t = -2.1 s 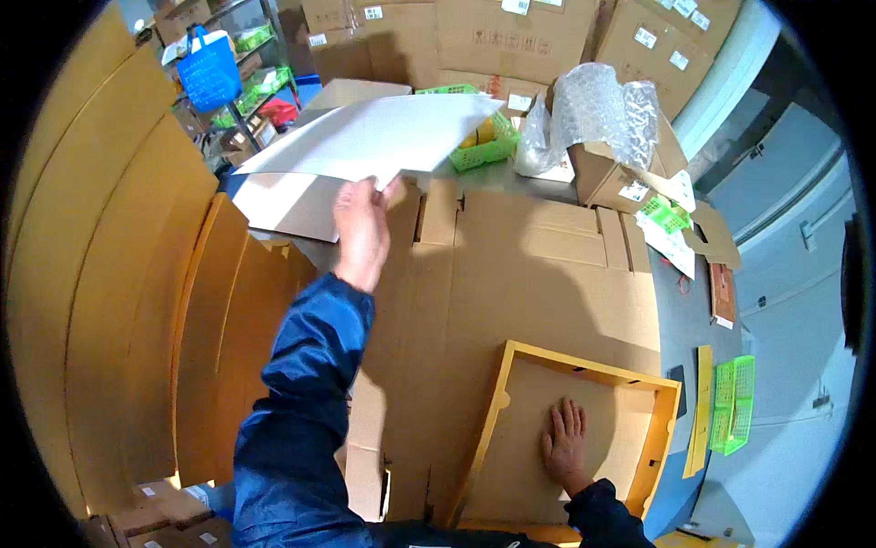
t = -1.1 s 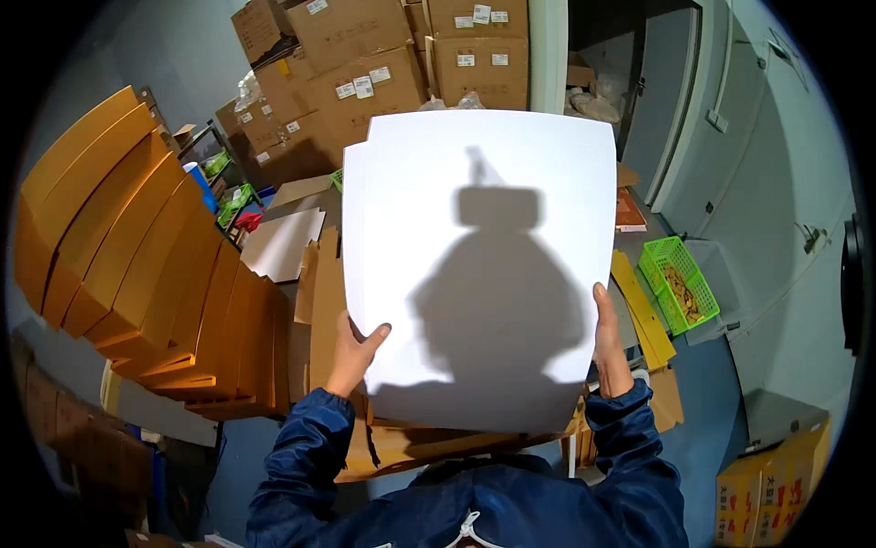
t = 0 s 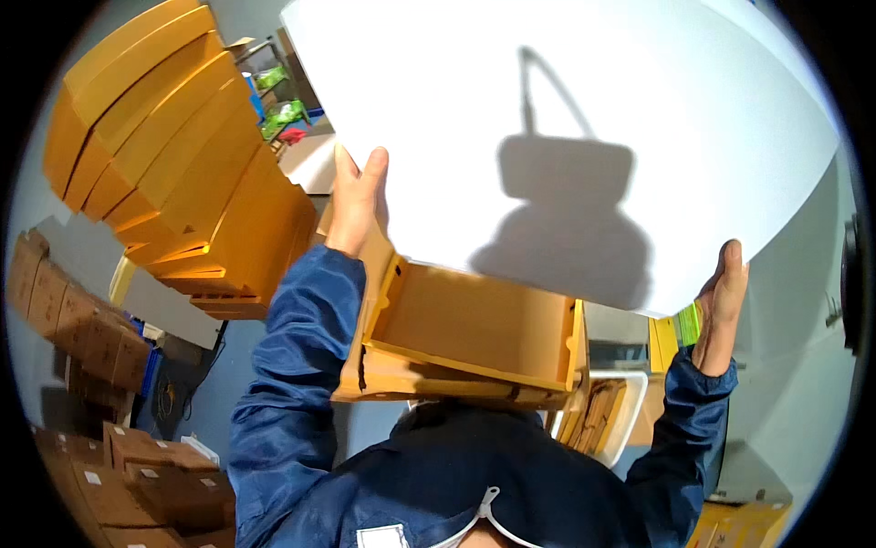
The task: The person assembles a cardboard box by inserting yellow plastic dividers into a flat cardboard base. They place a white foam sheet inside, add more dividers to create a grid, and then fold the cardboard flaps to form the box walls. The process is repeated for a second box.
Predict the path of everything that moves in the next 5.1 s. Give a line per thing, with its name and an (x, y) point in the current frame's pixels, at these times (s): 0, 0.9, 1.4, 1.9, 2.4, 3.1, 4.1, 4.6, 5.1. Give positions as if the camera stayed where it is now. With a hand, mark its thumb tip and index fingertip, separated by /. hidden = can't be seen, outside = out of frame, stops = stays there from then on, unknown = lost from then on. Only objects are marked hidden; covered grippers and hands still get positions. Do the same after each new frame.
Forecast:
white foam sheet: (554, 144) (500, 230) (488, 282) (482, 278) (476, 305) (479, 314) (473, 325) (472, 308) (472, 308)
shallow yellow cardboard tray: (476, 326) (476, 326) (476, 326) (476, 326) (476, 326) (485, 278) (476, 317) (482, 316) (464, 317)
long yellow divider strip: (665, 342) (665, 342) (665, 342) (665, 342) (665, 342) (665, 342) (665, 342) (665, 342) (654, 302)
left hand: (379, 147)/(365, 134) (404, 249)/(389, 226) (402, 278)/(383, 283) (412, 204)/(405, 192) (409, 224)/(409, 226) (412, 236)/(411, 235) (445, 292)/(439, 263) (402, 291)/(388, 255) (360, 316)/(356, 317)
right hand: (731, 239)/(715, 222) (594, 292)/(601, 282) (565, 309)/(575, 330) (570, 307)/(582, 307) (561, 247)/(568, 244) (562, 259)/(567, 254) (504, 307)/(520, 281) (559, 318)/(571, 297) (656, 360)/(673, 356)

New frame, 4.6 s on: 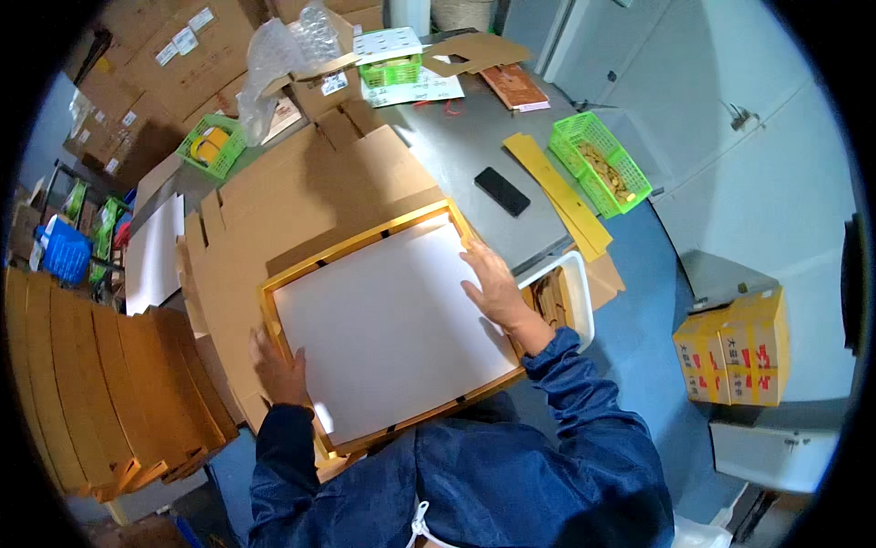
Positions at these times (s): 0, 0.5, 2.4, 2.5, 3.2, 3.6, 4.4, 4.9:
shallow yellow cardboard tray: (393, 329) (375, 326) (372, 333) stops
long yellow divider strip: (560, 195) (548, 189) (403, 377) (405, 379) (374, 394) (373, 385) (324, 375) (323, 376)
left hand: (303, 350)/(267, 327) (288, 394)/(286, 393) (380, 404)/(383, 383) (377, 405)/(381, 384) (342, 422)/(340, 378) (321, 395)/(324, 370) (298, 392)/(301, 376) (274, 378)/(281, 369)
right hand: (470, 280)/(470, 252) (582, 243)/(597, 229) (412, 408)/(402, 375) (411, 408)/(401, 376) (376, 442)/(371, 387) (377, 427)/(381, 395) (399, 429)/(393, 364) (400, 418)/(414, 406)

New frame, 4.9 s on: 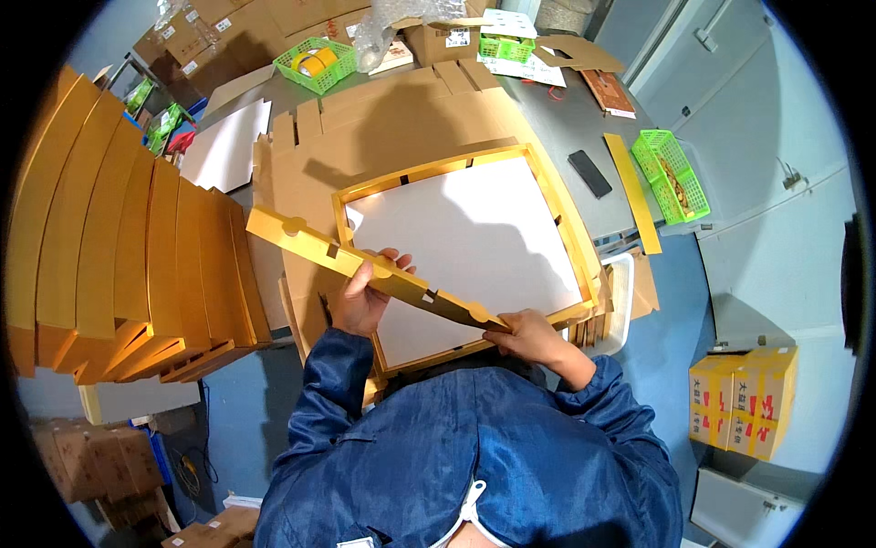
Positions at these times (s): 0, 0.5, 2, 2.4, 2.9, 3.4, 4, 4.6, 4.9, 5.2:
shallow yellow cardboard tray: (463, 258) (463, 258) (449, 250) (455, 252) (463, 250) (462, 248) (460, 252) (461, 248) (471, 251) (498, 249)
long yellow divider strip: (404, 285) (470, 289) (464, 256) (465, 245) (465, 231) (461, 262) (462, 269) (460, 252) (461, 250) (495, 226)
left hand: (370, 261)/(378, 255) (374, 331)/(371, 289) (372, 308)/(357, 295) (366, 303)/(363, 300) (485, 236)/(476, 210) (526, 241)/(523, 239) (535, 256)/(530, 253) (532, 237)/(529, 236) (521, 236)/(518, 235) (512, 226)/(510, 221)
right hand: (485, 336)/(495, 331) (587, 269)/(594, 266) (393, 284)/(395, 278) (385, 284)/(379, 278) (559, 226)/(571, 206) (548, 253)/(553, 246) (551, 261)/(557, 250) (552, 258)/(554, 247) (544, 243)/(545, 239) (575, 257)/(579, 242)

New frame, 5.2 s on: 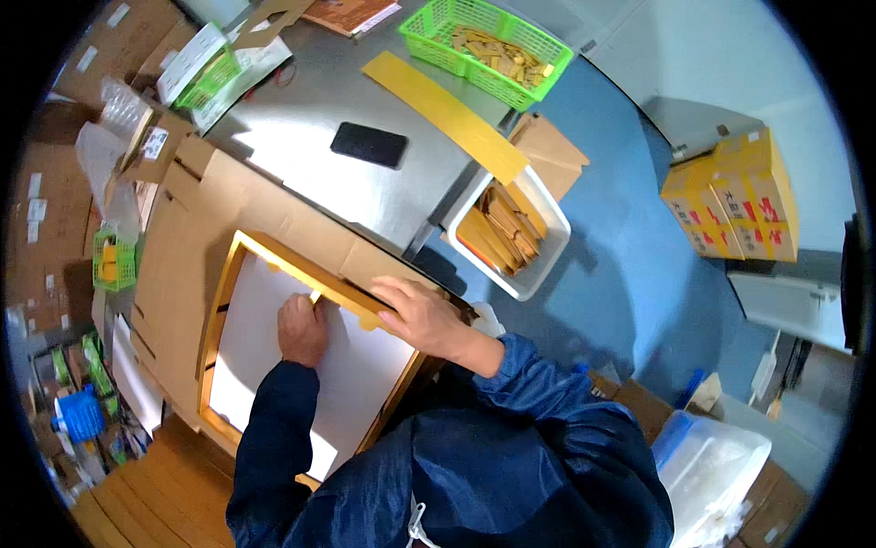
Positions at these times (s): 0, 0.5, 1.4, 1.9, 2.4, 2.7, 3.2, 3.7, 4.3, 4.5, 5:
shallow yellow cardboard tray: (315, 359) (290, 362) stops
long yellow divider strip: (309, 310) (276, 327) hidden hidden (284, 368) (284, 380) stops
stack of short yellow divider blanks: hidden (521, 224) (514, 222) (554, 236) (545, 159) (381, 182) (356, 191) (356, 219) stops
short yellow divider strip: hidden hidden hidden hidden hidden hidden hidden (346, 193) (418, 316) (431, 330) (423, 356)
left hand: (319, 304)/(311, 305) (287, 322)/(282, 317) (265, 339)/(266, 337) (273, 342)/(266, 331) (313, 331)/(285, 309) (334, 395)/(309, 378) (361, 397)/(341, 383) (363, 345)/(338, 328) (412, 331)/(407, 310) (418, 349)/(410, 327) (369, 394)/(364, 377)
right hand: (387, 313)/(383, 285) (529, 246)/(526, 243) (509, 218)/(505, 221) (540, 259)/(538, 255) (548, 235)/(544, 210) (439, 198)/(427, 182) (408, 234)/(405, 188) (427, 229)/(412, 177) (441, 345)/(405, 289) (437, 343)/(413, 323) (457, 361)/(419, 324)

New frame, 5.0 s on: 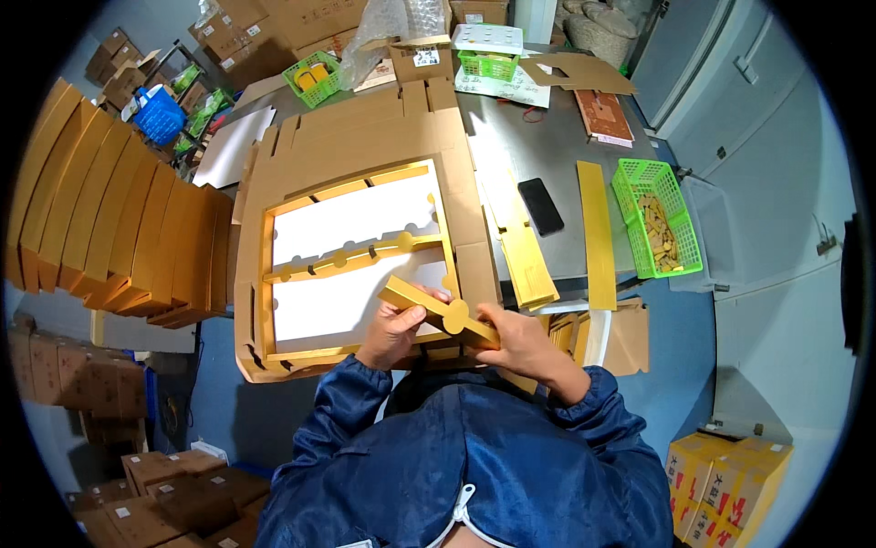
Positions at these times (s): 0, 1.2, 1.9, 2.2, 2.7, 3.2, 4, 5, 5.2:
shallow yellow cardboard tray: (359, 266) (359, 266) (359, 266) (359, 266) (372, 276) (381, 243) (382, 268) (376, 259) (376, 259)
long yellow divider strip: (350, 260) (350, 260) (350, 260) (350, 260) (350, 260) (350, 260) (350, 260) (386, 258) (384, 253)
short yellow divider strip: (468, 326) (438, 315) (423, 308) (379, 308) (353, 280) (388, 232) (378, 228) (380, 224) (382, 222)
left hand: (422, 306)/(430, 296) (347, 334)/(331, 293) (378, 350)/(377, 343) (336, 343)/(337, 338) (319, 212)/(312, 188) (301, 251)/(292, 253) (319, 252)/(316, 250) (394, 247)/(383, 242) (393, 244)/(387, 239)
right hand: (476, 356)/(481, 311) (515, 315)/(522, 304) (399, 345)/(392, 331) (351, 336)/(354, 330) (374, 289)/(385, 290) (408, 239)/(418, 241) (344, 232)/(345, 230) (405, 229)/(413, 228) (403, 228)/(412, 226)

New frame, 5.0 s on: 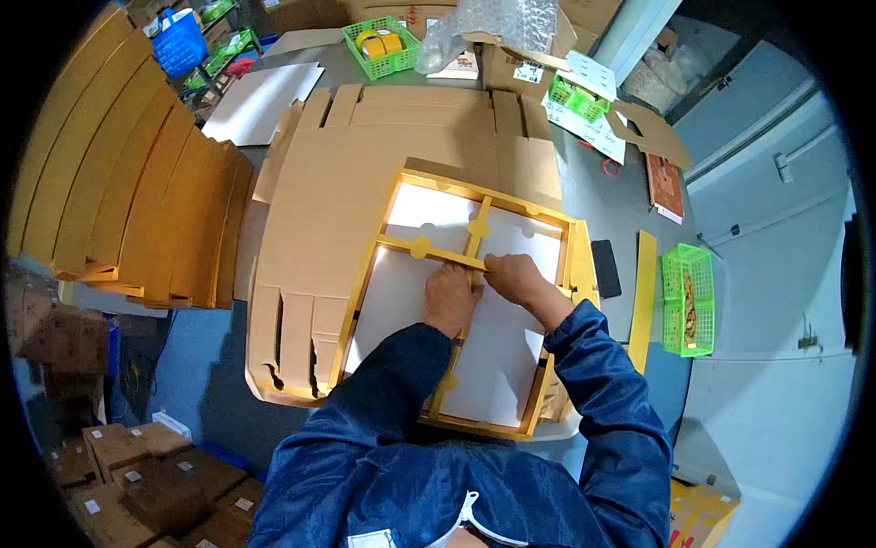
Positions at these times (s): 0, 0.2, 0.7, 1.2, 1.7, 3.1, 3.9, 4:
long yellow divider strip: (465, 299) (463, 292) (464, 287) (452, 287) stops
short yellow divider strip: hidden hidden hidden hidden hidden (579, 369) (519, 374) (513, 369)
left hand: (473, 286)/(460, 277) (471, 282)/(464, 274) (472, 277)/(462, 269) (542, 294)/(539, 289) (526, 289)/(525, 288) (565, 375)/(567, 376) (468, 325)/(483, 313) (450, 323)/(463, 306)
right hand: (489, 270)/(495, 269) (487, 268)/(494, 266) (491, 268)/(497, 262) (535, 330)/(549, 320) (531, 326)/(538, 320) (562, 394)/(604, 359) (535, 415)/(551, 382) (546, 419)/(558, 390)

